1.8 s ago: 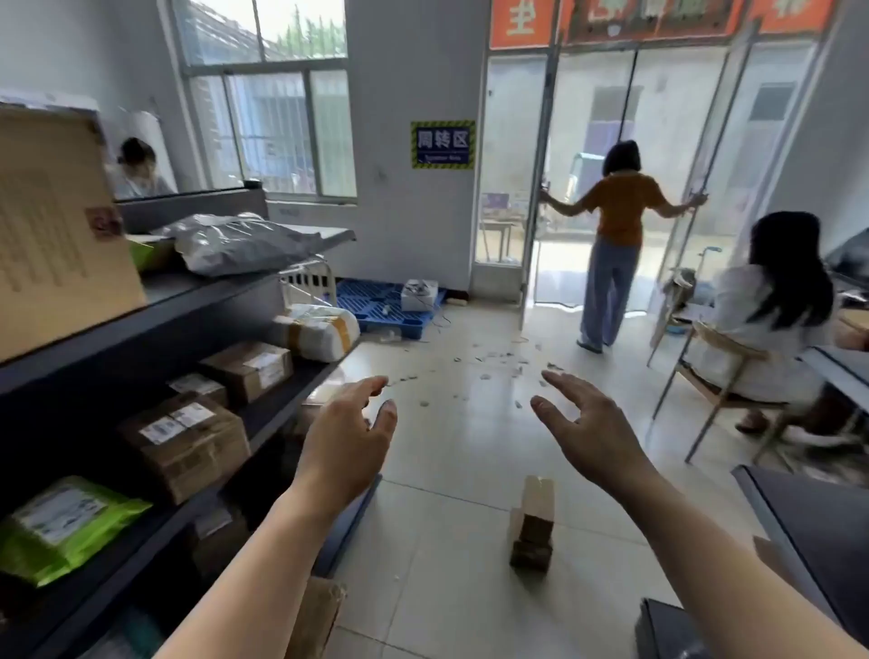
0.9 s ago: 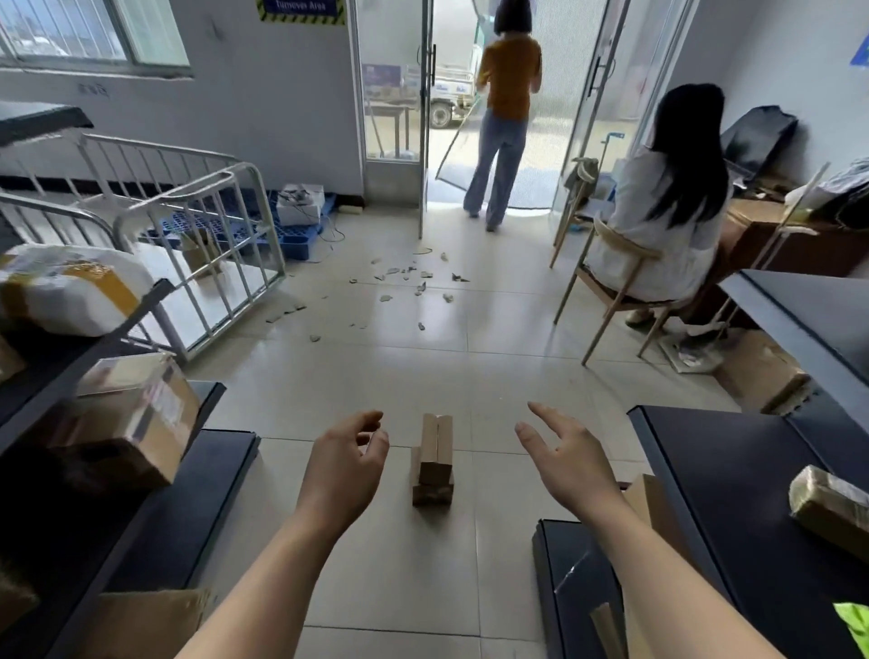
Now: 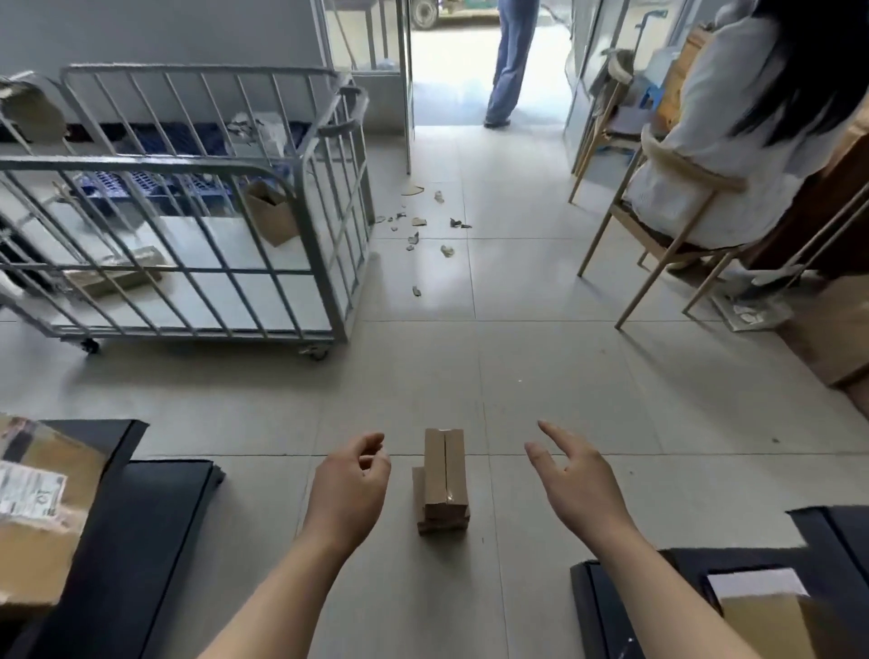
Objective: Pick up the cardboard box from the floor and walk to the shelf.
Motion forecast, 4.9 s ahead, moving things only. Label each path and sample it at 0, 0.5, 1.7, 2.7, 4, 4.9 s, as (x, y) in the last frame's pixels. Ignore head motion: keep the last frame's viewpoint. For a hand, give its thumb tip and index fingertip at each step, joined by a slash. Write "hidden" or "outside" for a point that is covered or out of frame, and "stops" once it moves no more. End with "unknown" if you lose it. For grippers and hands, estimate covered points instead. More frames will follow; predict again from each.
long cardboard box with white shipping label: (445, 473) (445, 473) (445, 470) (452, 405) (507, 268) (499, 230)
left hand: (383, 446)/(384, 426) (412, 430)/(410, 419) (429, 458)/(433, 448) (428, 384)/(434, 369) (448, 205)/(441, 173) (460, 172)/(394, 116)
right hand: (528, 440)/(536, 417) (488, 432)/(494, 421) (453, 459)/(454, 448) (464, 384)/(468, 370) (564, 182)/(536, 151) (538, 130)/(527, 129)

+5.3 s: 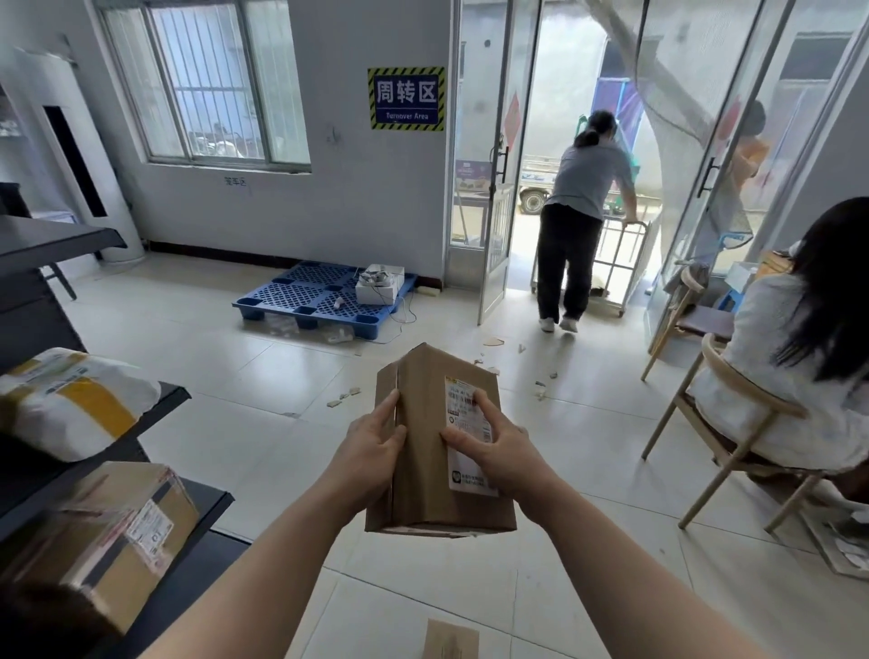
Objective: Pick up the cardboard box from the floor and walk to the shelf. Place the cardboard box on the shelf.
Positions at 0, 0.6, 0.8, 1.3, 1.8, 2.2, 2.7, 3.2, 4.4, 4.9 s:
long cardboard box with white shipping label: (439, 443) (362, 447) (340, 456) (284, 491) (214, 523) (173, 536) (68, 632) outside hidden hidden
left hand: (403, 417)/(398, 381) (311, 411)/(315, 383) (276, 423)/(292, 393) (230, 472)/(249, 438) (160, 516)/(135, 451) (113, 548)/(92, 481) outside outside unknown
right hand: (440, 426)/(473, 387) (366, 443)/(407, 388) (348, 452)/(391, 403) (307, 487)/(342, 425) (246, 509)/(285, 437) (214, 513)/(226, 446) (115, 587)/(86, 530) outside unknown

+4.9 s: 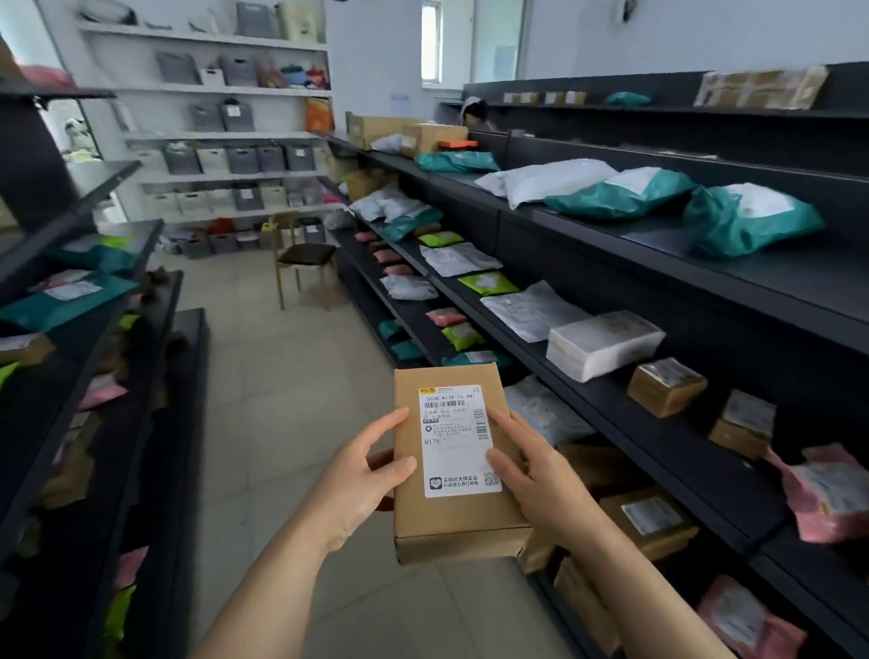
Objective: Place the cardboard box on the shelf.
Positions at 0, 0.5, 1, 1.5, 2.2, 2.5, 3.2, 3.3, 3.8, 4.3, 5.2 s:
long cardboard box with white shipping label: (458, 462) (425, 384) (354, 331) (292, 277) (286, 251) (296, 227) (289, 206) (285, 200) (271, 192) (271, 181) (258, 164)
left hand: (411, 462)/(411, 407) (393, 383)/(379, 348) (326, 331)/(317, 303) (269, 284)/(264, 254) (266, 248)/(260, 231) (277, 223)/(269, 209) (274, 201)/(267, 191) (270, 195)/(264, 185) (258, 187)/(254, 179) (259, 177)/(255, 170) (248, 160)/(246, 154)
right hand: (492, 448)/(485, 398) (445, 369)/(437, 335) (374, 322)/(367, 294) (313, 278)/(311, 251) (299, 243)/(298, 227) (307, 217)/(304, 205) (298, 197)/(294, 188) (294, 192)/(291, 183) (279, 184)/(277, 176) (278, 173)/(277, 166) (265, 159)/(264, 153)

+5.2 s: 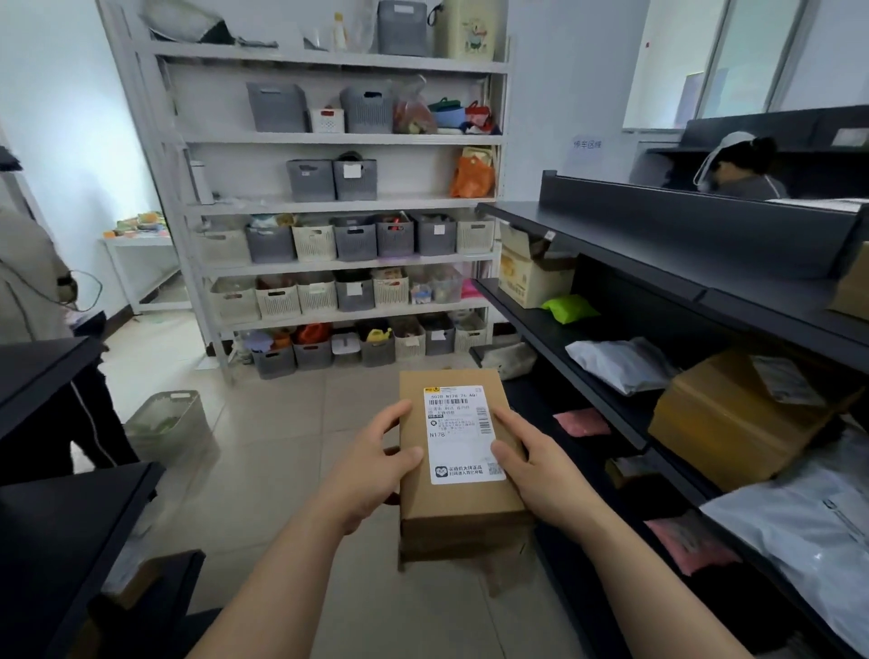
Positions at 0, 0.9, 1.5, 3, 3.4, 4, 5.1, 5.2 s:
long cardboard box with white shipping label: (462, 462) (466, 320) (465, 295) (467, 257) (456, 243) (485, 213) (566, 200) (568, 201)
left hand: (419, 443)/(410, 395) (440, 298)/(436, 276) (442, 276)/(443, 259) (454, 243)/(464, 229) (448, 230)/(460, 218) (478, 203)/(489, 191) (567, 184)/(580, 179) (570, 185)/(582, 182)
right hand: (495, 440)/(487, 397) (486, 296)/(482, 278) (479, 273)/(475, 260) (475, 244)/(485, 234) (463, 233)/(474, 225) (494, 205)/(507, 197) (586, 186)/(600, 183) (590, 187)/(602, 184)

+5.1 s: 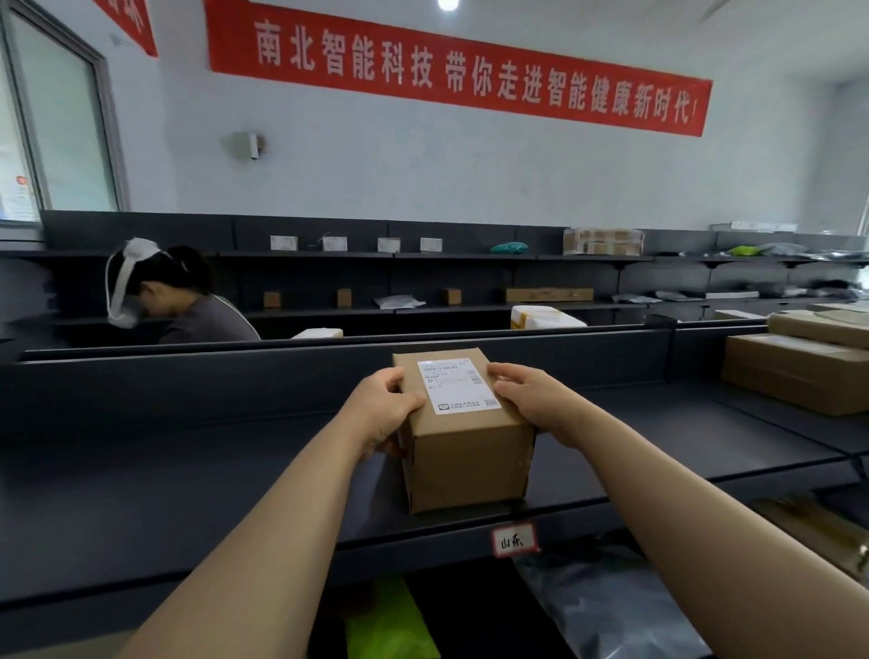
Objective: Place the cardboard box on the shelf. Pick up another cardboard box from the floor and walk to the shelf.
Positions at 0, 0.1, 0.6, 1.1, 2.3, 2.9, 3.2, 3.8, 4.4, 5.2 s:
left hand: (424, 387)/(410, 362) (425, 387)/(415, 369) (435, 383)/(421, 369) (452, 345)/(445, 329) unknown
right hand: (499, 379)/(487, 362) (498, 377)/(486, 362) (500, 373)/(490, 363) (558, 362)/(558, 350) unknown

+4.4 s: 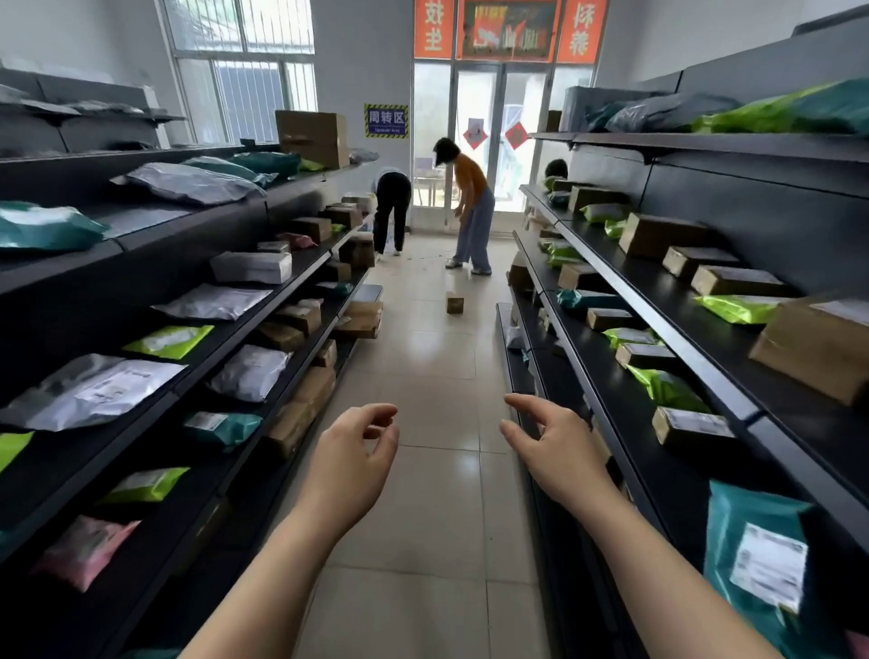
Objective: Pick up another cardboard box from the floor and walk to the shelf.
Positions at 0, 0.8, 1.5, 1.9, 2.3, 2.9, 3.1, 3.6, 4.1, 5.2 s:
left hand: (394, 423)/(396, 405) (381, 274)/(383, 269) (425, 230)/(425, 228) (429, 221)/(430, 220) (429, 209)/(430, 208) (441, 203)/(441, 203) (444, 201)/(444, 201) (442, 201)/(443, 201) (444, 199)/(445, 200) (451, 255)/(450, 256)
right hand: (502, 418)/(499, 391) (433, 275)/(437, 267) (461, 233)/(462, 228) (461, 221)/(462, 218) (455, 209)/(456, 206) (463, 202)/(464, 201) (465, 200)/(466, 199) (460, 200)/(461, 199) (459, 199)/(460, 199) (462, 255)/(462, 256)

